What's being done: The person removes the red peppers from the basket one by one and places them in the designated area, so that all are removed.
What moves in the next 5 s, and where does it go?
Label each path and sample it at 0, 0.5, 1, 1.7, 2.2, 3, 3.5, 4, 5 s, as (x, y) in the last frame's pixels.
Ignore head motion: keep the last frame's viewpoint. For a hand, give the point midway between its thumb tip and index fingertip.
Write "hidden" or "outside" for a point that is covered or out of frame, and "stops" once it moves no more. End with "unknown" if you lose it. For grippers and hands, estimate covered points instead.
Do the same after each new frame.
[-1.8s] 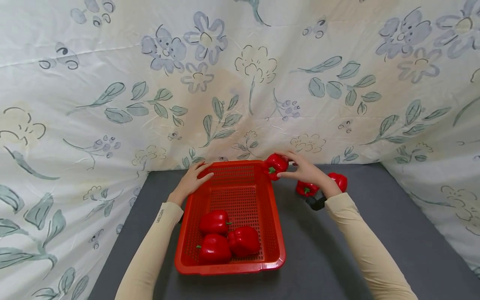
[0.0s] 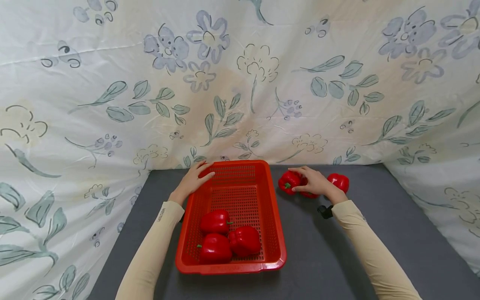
right hand: (293, 180) (294, 184) (294, 184) (287, 176) (275, 176) (252, 195) (245, 212) (243, 225) (245, 246)

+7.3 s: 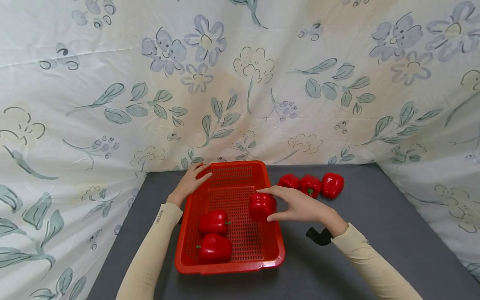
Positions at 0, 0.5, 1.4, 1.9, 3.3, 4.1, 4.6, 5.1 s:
red bell pepper: (263, 207) (272, 199) (289, 189) (302, 187) (330, 192) (337, 195) stops
right hand: (265, 207) (276, 201) (295, 191) (308, 190) (338, 191) (347, 193) (351, 191) (351, 188)

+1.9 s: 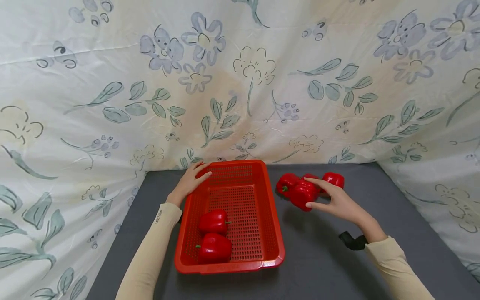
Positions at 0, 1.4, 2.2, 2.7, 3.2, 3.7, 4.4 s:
red bell pepper: (303, 194) (332, 199) (339, 203) (341, 203) (338, 200) stops
right hand: (309, 195) (340, 196) (350, 197) (354, 196) (354, 193) (348, 187) (322, 177)

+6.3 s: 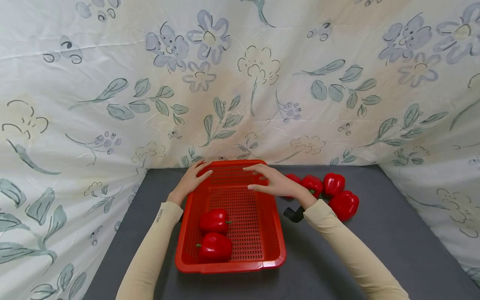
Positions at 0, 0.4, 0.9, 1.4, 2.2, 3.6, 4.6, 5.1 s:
red bell pepper: (215, 221) (215, 221) (215, 221) (215, 221) (212, 222) (216, 214) (230, 201) (240, 194)
right hand: (248, 180) (238, 188) (226, 196) (216, 208) (214, 220) (219, 212) (236, 199) (247, 193)

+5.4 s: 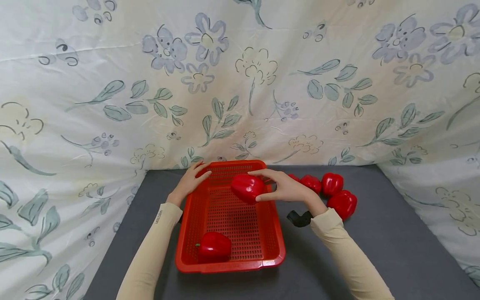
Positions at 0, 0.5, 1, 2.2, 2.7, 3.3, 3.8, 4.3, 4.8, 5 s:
red bell pepper: (247, 188) (262, 182) (278, 177) (301, 191) (306, 196) (311, 201) (313, 203) stops
right hand: (255, 187) (269, 182) (285, 178) (307, 194) (312, 200) (316, 206) (316, 208) (318, 207) (317, 203) (316, 201)

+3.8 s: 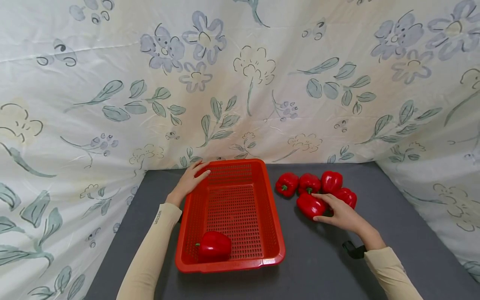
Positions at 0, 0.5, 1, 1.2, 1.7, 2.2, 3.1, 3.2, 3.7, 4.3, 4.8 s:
right hand: (316, 209) (317, 208) (317, 204) (315, 202) (307, 194) (293, 187) (261, 186) (257, 187) (240, 195) (223, 205) (216, 213)

